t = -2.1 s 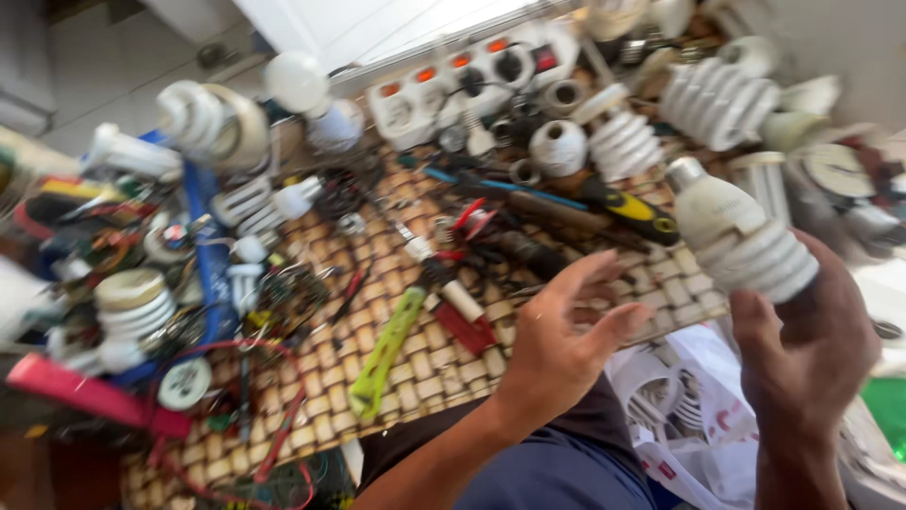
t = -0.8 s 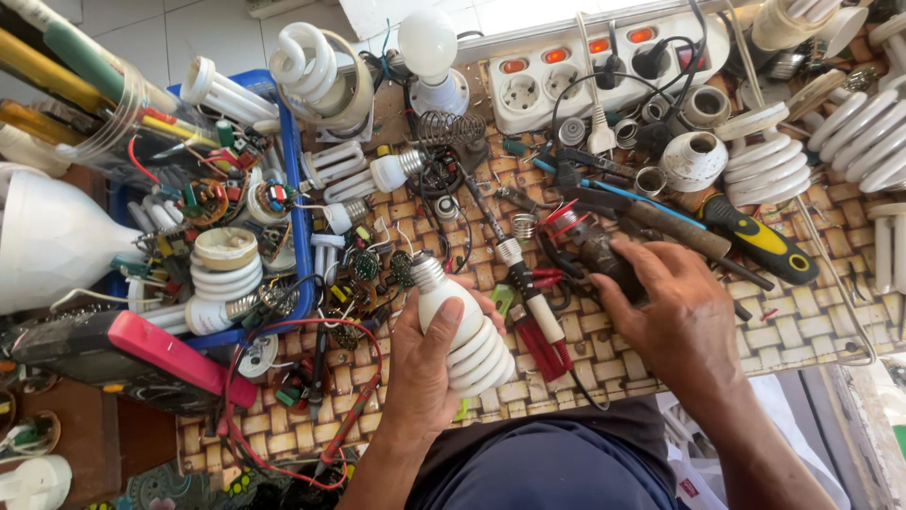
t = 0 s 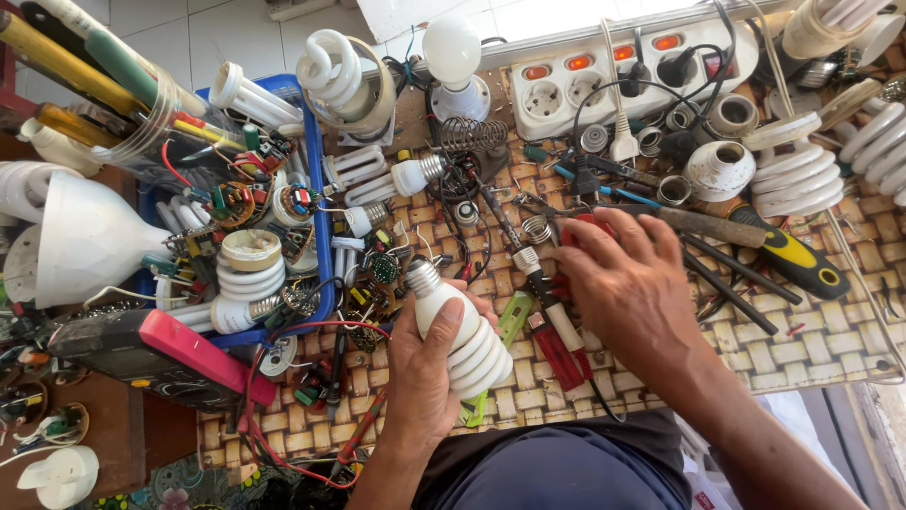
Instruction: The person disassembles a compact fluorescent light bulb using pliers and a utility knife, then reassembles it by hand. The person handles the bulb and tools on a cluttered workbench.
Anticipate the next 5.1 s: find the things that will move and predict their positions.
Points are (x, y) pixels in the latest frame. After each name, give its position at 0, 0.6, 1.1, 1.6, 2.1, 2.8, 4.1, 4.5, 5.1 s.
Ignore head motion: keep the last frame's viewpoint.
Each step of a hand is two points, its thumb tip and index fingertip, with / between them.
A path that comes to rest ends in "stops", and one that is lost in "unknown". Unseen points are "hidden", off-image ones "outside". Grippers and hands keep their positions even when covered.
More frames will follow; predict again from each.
white spiral fluorescent bulb: (460, 331) (461, 337) (536, 318) (538, 316) (550, 313) (552, 306) (552, 337) stops
black round-jawed crimping pliers: (705, 266) (705, 266) (705, 266) hidden hidden (712, 248) (621, 321) (616, 323) (613, 323)
loose metal bulb screw cap: (535, 229) (547, 225) (700, 228) (726, 257) (760, 202) stops
left hand: (456, 303)/(463, 293) (463, 307)/(468, 296) (556, 295)/(545, 272) (566, 299)/(549, 275) (598, 319)/(562, 288) (599, 326)/(564, 273) (597, 365)/(582, 296) (598, 372)/(585, 309) (601, 364)/(589, 306)
right hand: (569, 268)/(555, 248) (561, 240)/(558, 226) (699, 244)/(719, 234) (725, 273)/(748, 265) (718, 262)/(735, 243) (718, 277)/(729, 255) (638, 337)/(610, 313) (635, 327)/(612, 322) (630, 328)/(606, 314)

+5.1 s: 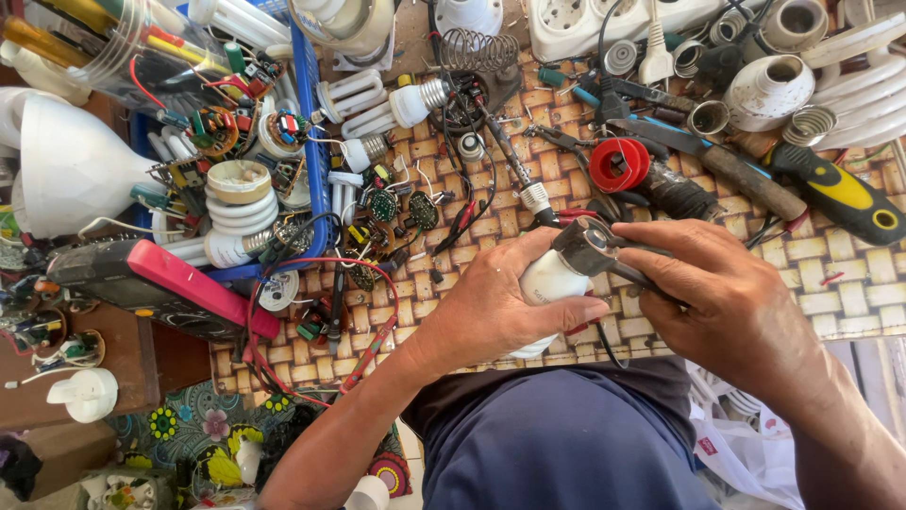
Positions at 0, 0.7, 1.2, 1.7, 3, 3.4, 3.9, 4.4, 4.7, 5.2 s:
white spiral fluorescent bulb: (552, 283) (537, 280) (466, 263) (442, 256) (451, 254) (451, 236) (446, 232) (445, 234) stops
black round-jawed crimping pliers: (623, 266) (771, 222) (716, 169) hidden (660, 194) stops
pointed knife with brown handle: (712, 156) (712, 156) (712, 156) (688, 144) (485, 222) (446, 242) (435, 240) (442, 244) stops
left hand: (603, 309)/(597, 248) (571, 266)/(573, 257) (482, 242)/(477, 224) (460, 254)/(446, 228) (478, 261)/(468, 215) (467, 263)/(470, 214) (460, 261)/(464, 214) (457, 258)/(461, 218) (464, 258)/(455, 214) (467, 261)/(461, 219)
right hand: (641, 273)/(616, 257) (759, 235)/(770, 212) (723, 157)/(728, 142) (685, 163)/(710, 136) (518, 231)/(491, 184) (494, 257)/(460, 209) (497, 248)/(459, 206) (502, 247)/(464, 206) stops

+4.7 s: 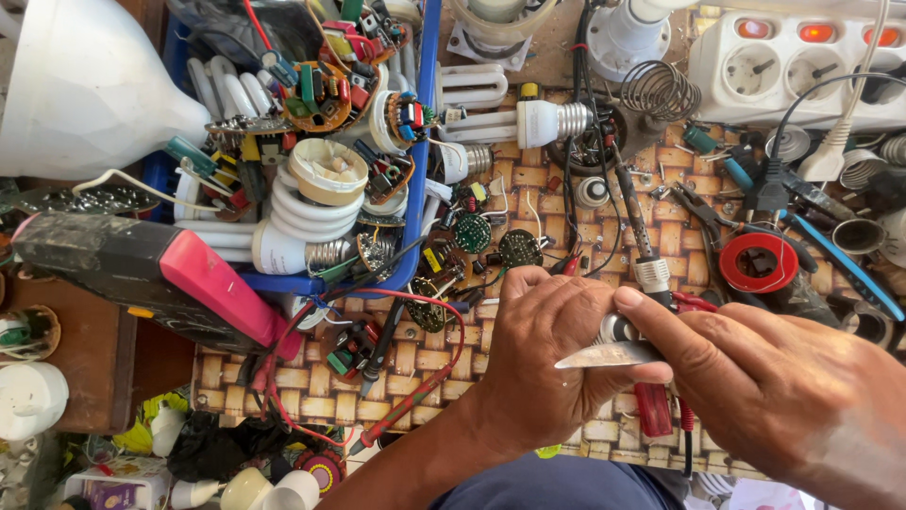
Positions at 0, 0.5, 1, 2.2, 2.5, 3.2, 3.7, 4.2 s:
left hand: (665, 381)/(622, 298) (669, 386)/(628, 306) (672, 385)/(627, 311) (665, 384)/(625, 306) (673, 390)/(625, 311) (661, 386)/(622, 298) (645, 365)/(630, 301) (671, 379)/(627, 301)
right hand: (675, 358)/(628, 292) (675, 358)/(630, 291) (646, 373)/(629, 289) (658, 368)/(635, 292) (683, 360)/(630, 294) (644, 391)/(632, 293) (664, 354)/(632, 289) (654, 372)/(631, 291)

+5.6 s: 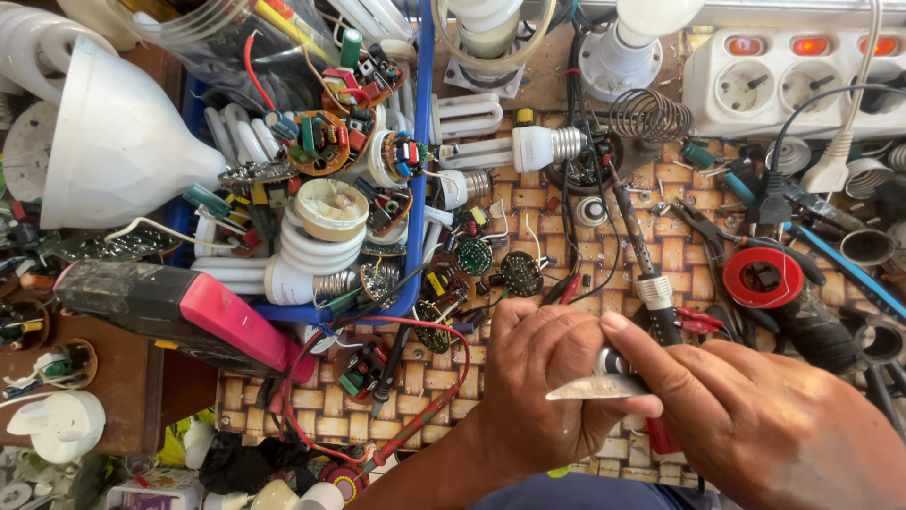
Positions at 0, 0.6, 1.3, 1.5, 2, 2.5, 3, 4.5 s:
white spiral fluorescent bulb: (612, 363) (618, 357) (612, 356) (611, 356) (607, 356) (571, 340) (618, 370) (629, 346)
pointed knife with brown handle: (619, 387) (605, 371) (586, 340) (580, 325) (741, 201) (749, 160) (834, 255) (834, 255)
left hand: (653, 417)/(608, 328) (642, 408)/(614, 335) (640, 395)/(621, 336) (637, 389)/(624, 332) (654, 367)/(617, 320) (628, 364)/(578, 310) (614, 308)/(619, 310) (655, 428)/(639, 311)
right hand: (650, 405)/(617, 318) (649, 386)/(629, 310) (668, 400)/(623, 335) (667, 386)/(627, 327) (819, 267)/(802, 203) (790, 214)/(815, 201) (780, 325)/(798, 287) (798, 347)/(832, 280)

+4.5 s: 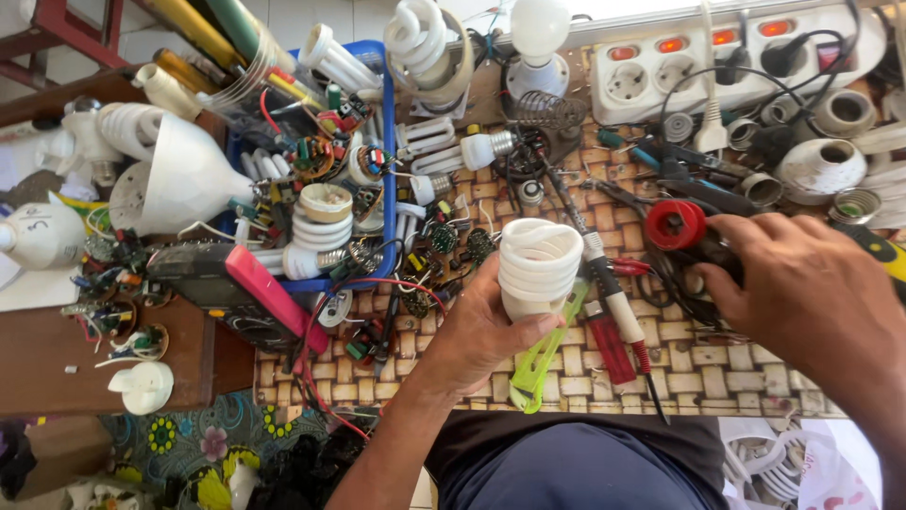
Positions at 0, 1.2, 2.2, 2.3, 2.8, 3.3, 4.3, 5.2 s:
white spiral fluorescent bulb: (538, 272) (491, 282) stops
notched blade with thick dark handle: (716, 252) (626, 300) (617, 329) (603, 333) (571, 347) (567, 344) (561, 345) (551, 348)
left hand: (556, 323)/(551, 250) (501, 326)/(520, 282) (515, 317)/(490, 271) (513, 316)/(490, 274) (518, 318)/(477, 267) (515, 317)/(472, 268) (515, 315)/(485, 272) (510, 318)/(507, 294)
right hand: (701, 274)/(718, 217) (622, 322)/(624, 281) (603, 346)/(600, 306) (592, 356)/(588, 312) (564, 369)/(560, 323) (563, 366)/(559, 322) (555, 375)/(554, 326) (543, 371)/(544, 325)

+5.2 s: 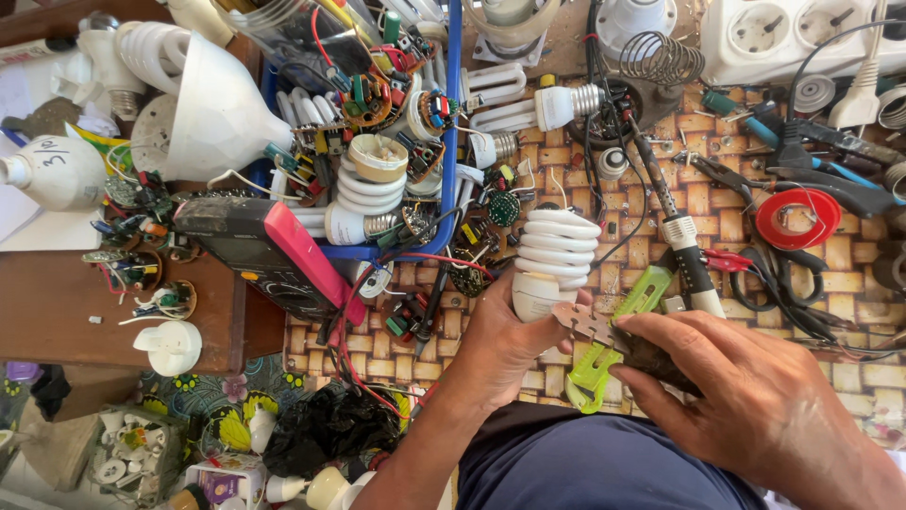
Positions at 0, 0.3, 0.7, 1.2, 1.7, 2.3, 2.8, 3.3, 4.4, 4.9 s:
white spiral fluorescent bulb: (553, 266) (551, 269) (549, 270) (548, 266) (548, 270) (555, 272) (558, 274) (559, 277) (568, 284) (558, 285)
notched blade with thick dark handle: (637, 350) (645, 352) (638, 354) (636, 349) (636, 352) (618, 348) (620, 345) (617, 346) (657, 350) (653, 348)
left hand: (581, 308)/(572, 278) (583, 315)/(574, 277) (586, 309)/(543, 258) (575, 307)/(528, 246) (574, 307)/(520, 247) (576, 305)/(517, 249) (576, 304)/(519, 248) (575, 308)/(519, 248) (577, 353)/(560, 268) (596, 348)/(581, 300)
right hand: (618, 373)/(627, 322) (625, 380)/(632, 328) (621, 384)/(624, 327) (620, 376)/(626, 325) (619, 377)/(622, 326) (619, 375)/(606, 329) (627, 378)/(609, 330) (627, 375)/(611, 334) (653, 373)/(640, 333) (646, 370)/(636, 327)

